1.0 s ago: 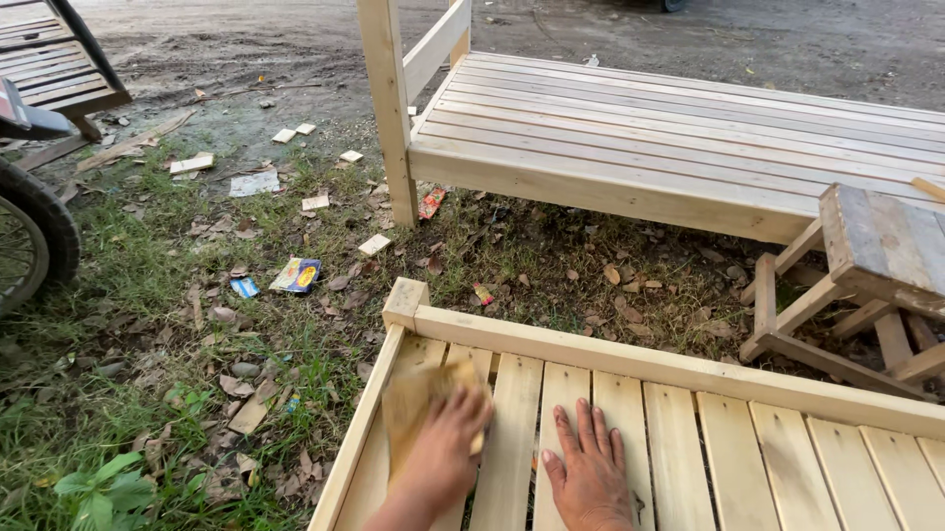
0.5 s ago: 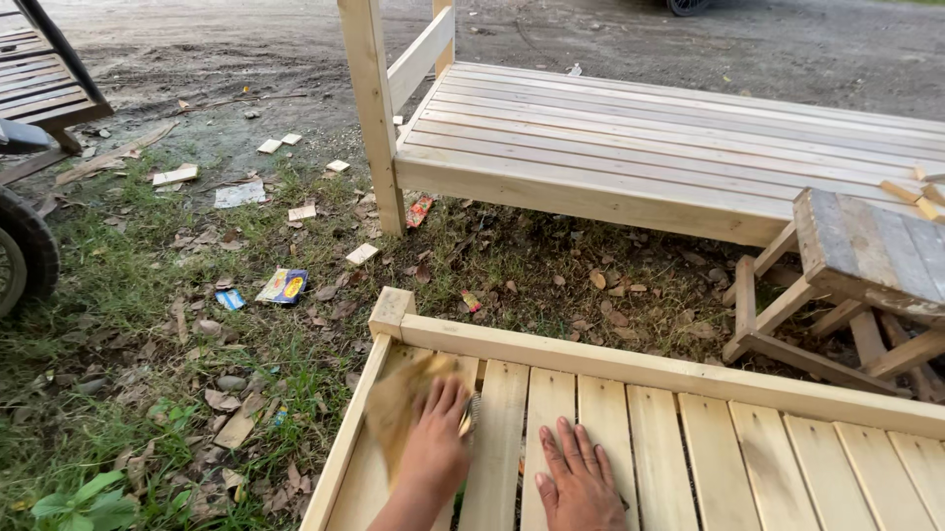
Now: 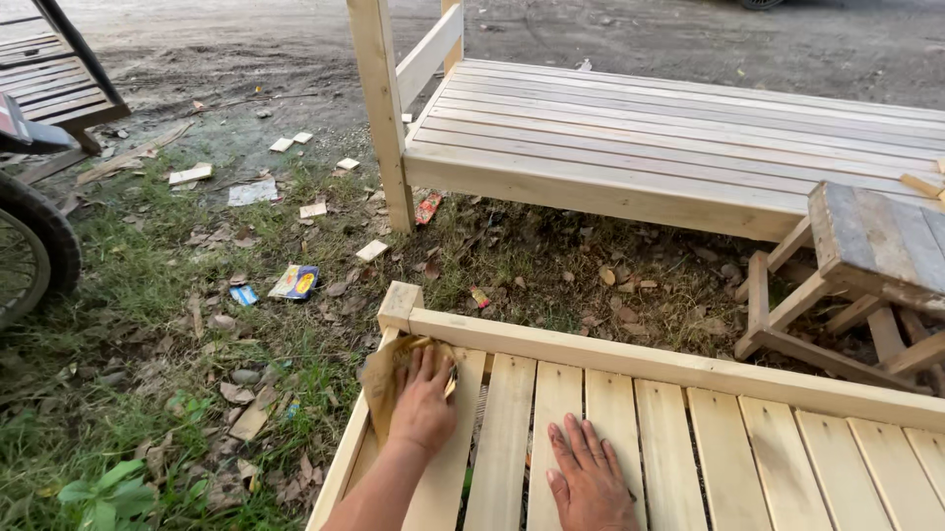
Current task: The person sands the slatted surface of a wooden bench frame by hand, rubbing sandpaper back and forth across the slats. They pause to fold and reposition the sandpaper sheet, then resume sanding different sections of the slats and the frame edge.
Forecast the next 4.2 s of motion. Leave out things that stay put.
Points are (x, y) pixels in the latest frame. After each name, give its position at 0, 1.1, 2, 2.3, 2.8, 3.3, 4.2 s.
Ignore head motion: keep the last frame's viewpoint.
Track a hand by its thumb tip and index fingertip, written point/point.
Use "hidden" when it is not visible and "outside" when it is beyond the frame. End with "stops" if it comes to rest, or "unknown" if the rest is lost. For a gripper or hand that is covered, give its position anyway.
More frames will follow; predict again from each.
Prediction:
tan sandpaper sheet: (399, 379) (413, 375) (401, 439) (325, 530) (360, 409) (373, 363) (360, 436)
left hand: (445, 398)/(445, 354) (446, 410)/(450, 374) (421, 495)/(451, 441) outside/(395, 496) (392, 431)/(399, 395) (412, 392)/(407, 337) (369, 439)/(387, 449)
right hand: (553, 473)/(554, 425) (576, 488)/(582, 446) (580, 489)/(590, 446) (538, 488)/(554, 441) (522, 471)/(541, 420) (441, 452)/(438, 411) (414, 443)/(424, 396)

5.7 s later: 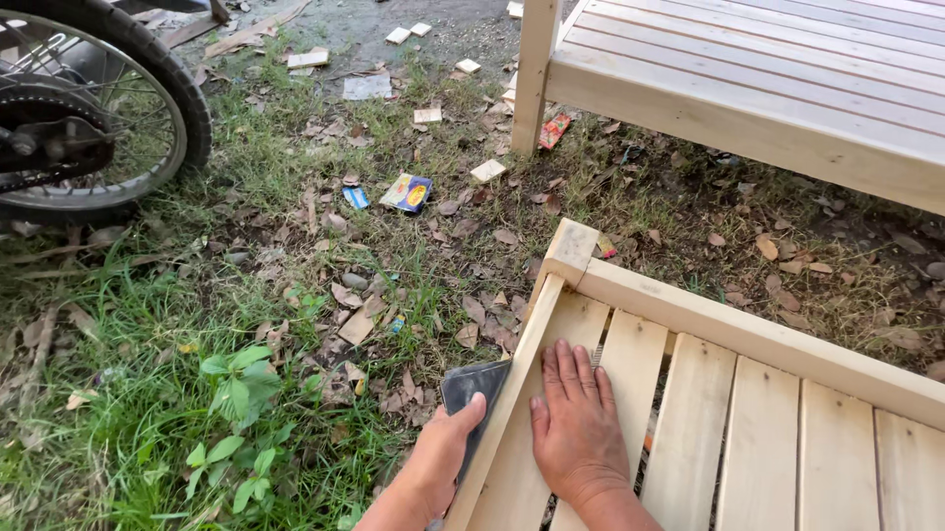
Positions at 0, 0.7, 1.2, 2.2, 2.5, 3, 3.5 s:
tan sandpaper sheet: (472, 395) (496, 333) (482, 357) (493, 326) (483, 358) (481, 363) (479, 374)
left hand: (483, 390)/(495, 382) (553, 380)/(551, 319) (522, 391)/(529, 328) (528, 358)/(536, 304) (512, 390)/(527, 330) (516, 403)/(535, 338) (527, 436)/(546, 400)
right hand: (537, 399)/(553, 348) (576, 403)/(573, 365) (599, 443)/(587, 401) (609, 459)/(590, 414) (613, 454)/(591, 417) (611, 458)/(594, 424) (608, 465)/(594, 430)

